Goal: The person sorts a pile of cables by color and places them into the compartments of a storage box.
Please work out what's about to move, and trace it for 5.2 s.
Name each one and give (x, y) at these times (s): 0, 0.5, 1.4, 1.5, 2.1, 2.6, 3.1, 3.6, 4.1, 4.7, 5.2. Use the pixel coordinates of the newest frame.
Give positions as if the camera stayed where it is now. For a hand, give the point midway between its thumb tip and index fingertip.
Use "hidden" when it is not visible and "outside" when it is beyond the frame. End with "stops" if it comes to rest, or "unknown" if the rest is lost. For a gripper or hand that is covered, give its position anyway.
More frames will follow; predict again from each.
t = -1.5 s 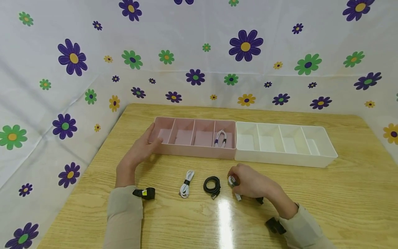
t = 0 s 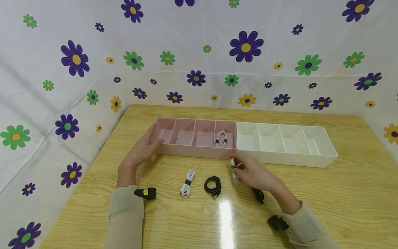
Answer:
white cable bundle with green strap: (234, 169) (235, 168) (232, 168) (232, 167) (233, 163) (233, 159) (232, 154) (232, 150) (230, 147) (223, 140) (220, 136)
right hand: (221, 160) (222, 158) (219, 159) (219, 159) (220, 155) (221, 152) (221, 147) (222, 142) (220, 142) (214, 136) (211, 132)

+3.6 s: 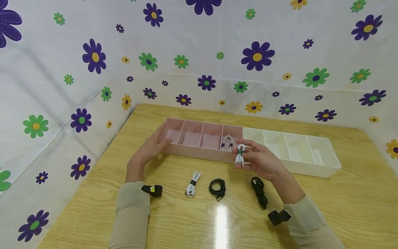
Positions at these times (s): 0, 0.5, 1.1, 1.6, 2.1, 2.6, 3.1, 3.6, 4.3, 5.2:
white cable bundle with green strap: (240, 154) (238, 150) (231, 144) (229, 139) (226, 136) (216, 134) (213, 133) (207, 134) (207, 135) (205, 139)
right hand: (230, 146) (228, 145) (222, 139) (219, 135) (215, 132) (208, 130) (206, 127) (199, 129) stops

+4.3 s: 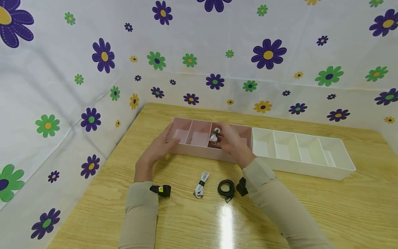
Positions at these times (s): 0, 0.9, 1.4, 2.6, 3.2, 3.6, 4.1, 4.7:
right hand: (207, 125) (207, 128) (209, 131) (213, 123) (219, 126) (224, 130) (234, 135) (238, 139)

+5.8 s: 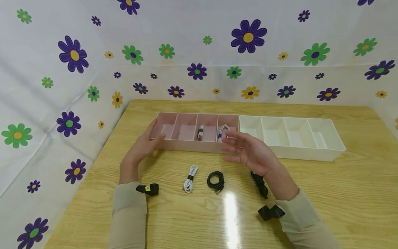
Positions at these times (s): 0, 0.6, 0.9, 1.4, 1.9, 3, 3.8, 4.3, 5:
right hand: (222, 132) (218, 136) (217, 138) (211, 144) (204, 149) (183, 163) (178, 170) (182, 164) (179, 167)

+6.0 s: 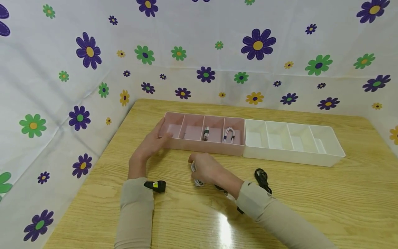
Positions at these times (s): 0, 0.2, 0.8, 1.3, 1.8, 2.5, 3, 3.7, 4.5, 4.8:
white cable bundle with black strap: (196, 174) (195, 174) (196, 172) (197, 169) (199, 166) (201, 156) (200, 152) (198, 149) (194, 146) (193, 143)
right hand: (185, 166) (184, 166) (187, 167) (187, 162) (189, 159) (193, 148) (193, 146) (192, 142) (189, 140) (188, 138)

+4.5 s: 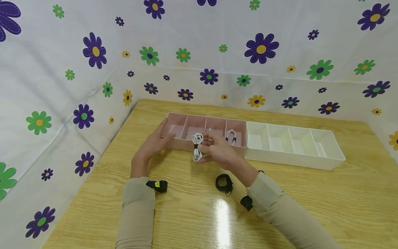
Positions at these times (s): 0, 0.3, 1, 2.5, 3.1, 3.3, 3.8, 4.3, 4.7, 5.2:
white cable bundle with black strap: (197, 147) (196, 144) (200, 128) (196, 125) (191, 126) (192, 128) stops
right hand: (192, 140) (191, 139) (195, 125) (191, 115) (186, 115) (186, 117) stops

